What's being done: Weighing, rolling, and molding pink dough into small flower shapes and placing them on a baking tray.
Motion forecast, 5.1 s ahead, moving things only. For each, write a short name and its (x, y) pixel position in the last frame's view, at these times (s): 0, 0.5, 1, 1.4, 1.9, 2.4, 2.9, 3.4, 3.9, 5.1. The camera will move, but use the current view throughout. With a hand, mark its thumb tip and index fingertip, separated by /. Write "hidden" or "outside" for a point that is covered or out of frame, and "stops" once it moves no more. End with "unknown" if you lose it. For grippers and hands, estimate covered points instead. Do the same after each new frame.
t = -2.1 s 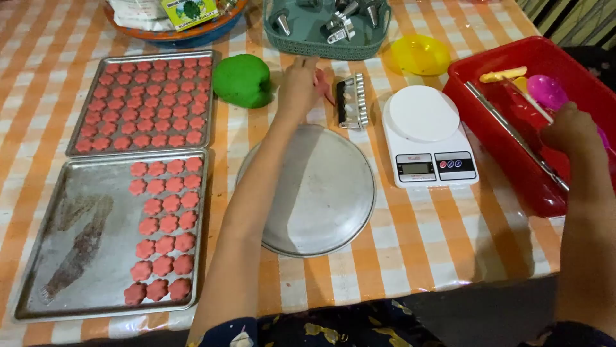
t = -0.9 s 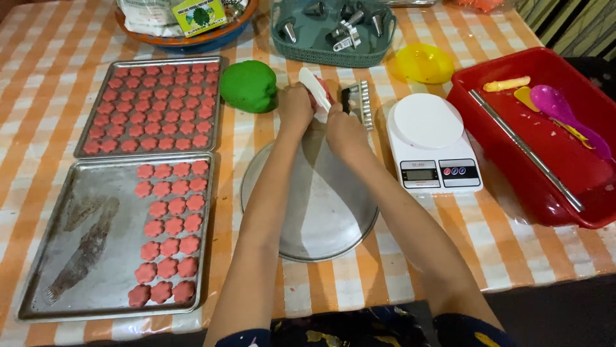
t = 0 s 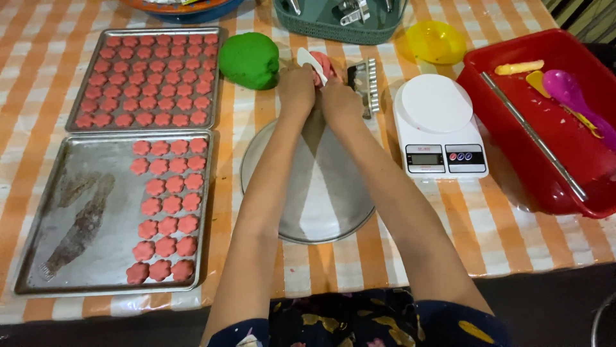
white plastic spatula: (315, 68) (323, 78) (323, 85) (332, 90) (527, 66) (528, 100) hidden hidden hidden hidden
smooth piece of pink dough: hidden hidden (301, 61) (323, 29) (426, 72) (439, 99) (439, 99) (439, 99) (438, 102) (367, 109)
left hand: (306, 83)/(309, 81) (303, 87)/(307, 83) (311, 76)/(307, 68) (339, 29)/(315, 11) (446, 77)/(431, 53) (450, 86)/(447, 41) outside outside (233, 1)/outside (343, 42)/(360, 57)
right hand: (331, 92)/(335, 90) (341, 108)/(342, 112) (334, 99)/(337, 105) (340, 95)/(334, 100) (526, 83)/(526, 61) (554, 115)/(552, 122) (444, 163)/(465, 113) (452, 166)/(464, 109) (437, 117)/(448, 73) (360, 66)/(356, 59)

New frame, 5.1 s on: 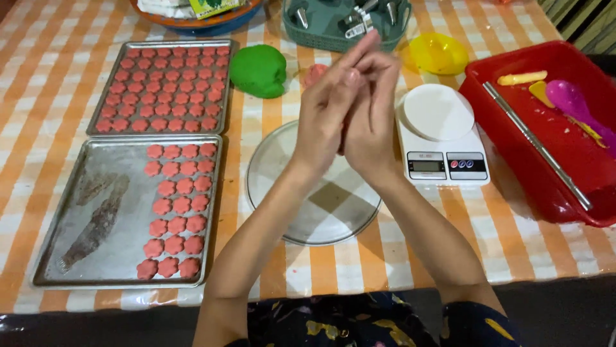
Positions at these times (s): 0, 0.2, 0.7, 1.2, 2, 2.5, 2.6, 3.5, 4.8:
smooth piece of pink dough: (367, 114) (348, 115) (345, 132) (344, 137) (344, 129) (336, 138) (338, 136) (358, 116) (354, 126)
left hand: (342, 52)/(359, 66) (343, 67)/(355, 94) (355, 74)/(356, 113) (325, 68)/(343, 55) (319, 59)/(336, 105) (322, 67)/(333, 84) (376, 91)/(359, 115) (329, 64)/(358, 72) (346, 68)/(354, 47)
right hand: (358, 74)/(355, 67) (384, 69)/(368, 74) (373, 78)/(356, 131) (372, 70)/(348, 124) (388, 75)/(347, 118) (351, 79)/(348, 119) (373, 67)/(367, 104) (401, 70)/(361, 82) (397, 68)/(384, 83)

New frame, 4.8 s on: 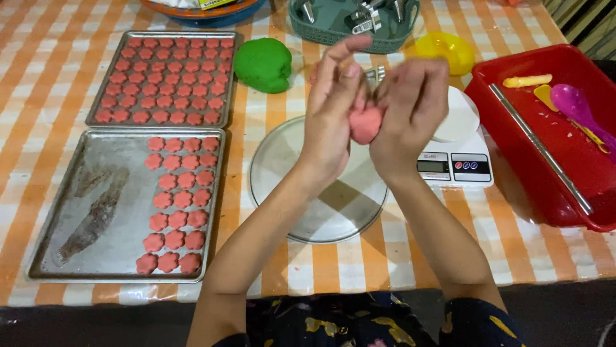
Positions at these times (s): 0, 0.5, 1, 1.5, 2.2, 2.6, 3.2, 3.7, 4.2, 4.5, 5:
smooth piece of pink dough: (365, 124) hidden hidden hidden hidden hidden (323, 152) (331, 168) (332, 162) (333, 159) hidden
left hand: (360, 65)/(368, 43) (298, 62)/(300, 24) (371, 184)/(370, 138) (323, 223)/(295, 183) stops
right hand: (413, 66)/(398, 81) (340, 104)/(323, 75) (312, 138)/(300, 112) (309, 207)/(306, 161) (321, 172)/(318, 165) (273, 147)/(281, 120) (291, 132)/(292, 101) (331, 168)/(321, 134) (282, 180)/(276, 146) (324, 139)/(316, 119) (314, 193)/(296, 159)

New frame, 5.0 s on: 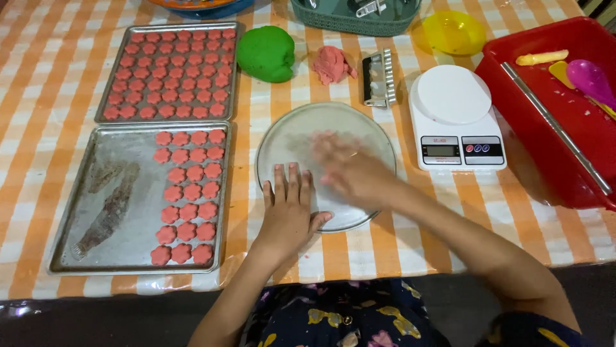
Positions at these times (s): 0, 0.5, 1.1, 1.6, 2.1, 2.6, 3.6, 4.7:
smooth piece of pink dough: hidden hidden (329, 147) (331, 151) (334, 157) (330, 165) (336, 146) (353, 155)
right hand: (324, 180)/(305, 147) (286, 145)/(284, 116) (292, 126)/(295, 102) (291, 125)/(287, 121) (333, 158)/(317, 141) (322, 182)/(324, 166) (311, 119)/(308, 93) (350, 148)/(343, 124)

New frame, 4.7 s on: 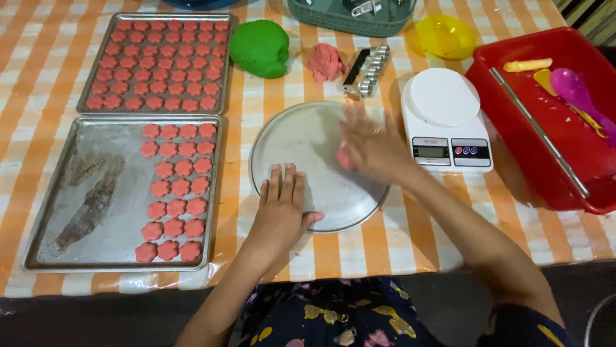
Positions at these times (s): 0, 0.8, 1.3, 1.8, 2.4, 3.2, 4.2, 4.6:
smooth piece of pink dough: (346, 155) (333, 143) (334, 153) (326, 156) (316, 159) (320, 154) (321, 161) (321, 161)
right hand: (344, 148)/(338, 124) (305, 117)/(314, 109) (318, 138)/(318, 114) (291, 175)/(287, 139) (274, 132)/(271, 120) (324, 163)/(307, 140) (402, 81)/(406, 73) (541, 122)/(531, 130)

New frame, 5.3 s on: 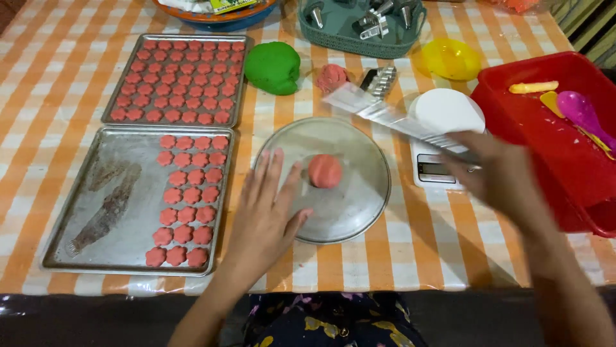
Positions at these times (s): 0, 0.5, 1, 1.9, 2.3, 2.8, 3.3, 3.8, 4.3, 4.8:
steel rolling pin: (404, 126) (325, 158) (326, 173) (323, 167) (324, 150) (324, 166) (326, 185) (324, 175) (325, 150) (324, 170)
left hand: (311, 209)/(300, 164) (301, 167)/(298, 154) (287, 185)/(302, 162) (327, 177)/(300, 151) (316, 130)/(306, 122) (321, 177)/(307, 143) (320, 234)/(311, 181) (328, 196)/(308, 155) (315, 120)/(307, 103) (317, 177)/(308, 150)
right hand: (444, 160)/(443, 135) (348, 168)/(349, 151) (358, 195)/(345, 165) (341, 153)/(343, 133) (337, 126)/(337, 111) (337, 166)/(337, 143) (352, 213)/(346, 179) (337, 173)/(348, 137) (335, 115)/(337, 98) (335, 171)/(338, 146)

